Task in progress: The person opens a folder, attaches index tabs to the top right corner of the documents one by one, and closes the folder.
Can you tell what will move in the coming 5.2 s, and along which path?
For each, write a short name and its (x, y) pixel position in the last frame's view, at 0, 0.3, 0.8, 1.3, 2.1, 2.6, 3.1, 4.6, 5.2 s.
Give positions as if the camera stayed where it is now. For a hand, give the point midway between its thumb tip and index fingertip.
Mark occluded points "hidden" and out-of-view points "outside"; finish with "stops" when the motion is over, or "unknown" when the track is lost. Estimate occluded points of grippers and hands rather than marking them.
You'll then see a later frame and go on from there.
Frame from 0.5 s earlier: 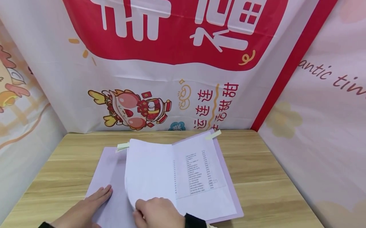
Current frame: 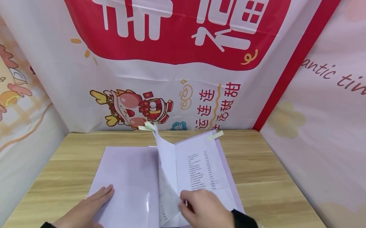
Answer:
printed sheets with index tabs: (172, 177) (186, 177) (199, 181) (199, 185) (199, 185) (200, 184) (204, 182) (207, 185) (207, 185)
left hand: (109, 210) (109, 210) (108, 210) (108, 210) (107, 210) (108, 210) (115, 205) (72, 159) (81, 178)
right hand: (179, 207) (203, 210) (228, 215) (228, 222) (226, 224) (229, 222) (236, 211) (182, 168) (174, 176)

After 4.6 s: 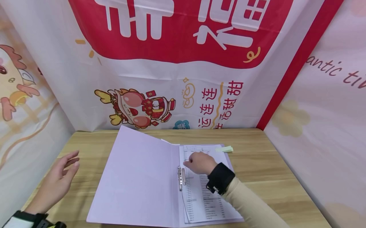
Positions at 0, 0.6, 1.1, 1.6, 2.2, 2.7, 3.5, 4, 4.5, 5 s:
lavender clip folder: (171, 182) (171, 182) (171, 182) (170, 184) (171, 172) (170, 180) (180, 178) (197, 174) (202, 175) (200, 178)
printed sheets with index tabs: (205, 185) (205, 185) (205, 185) (211, 182) (211, 171) (207, 180) (203, 182) (203, 182) hidden hidden
left hand: (78, 156) (87, 175) (88, 176) (88, 177) (99, 171) (118, 158) (161, 151) (175, 172) (174, 186) (178, 192)
right hand: (184, 167) (177, 174) (178, 175) (176, 175) (178, 164) (174, 171) (196, 165) (220, 165) (229, 170) (228, 183)

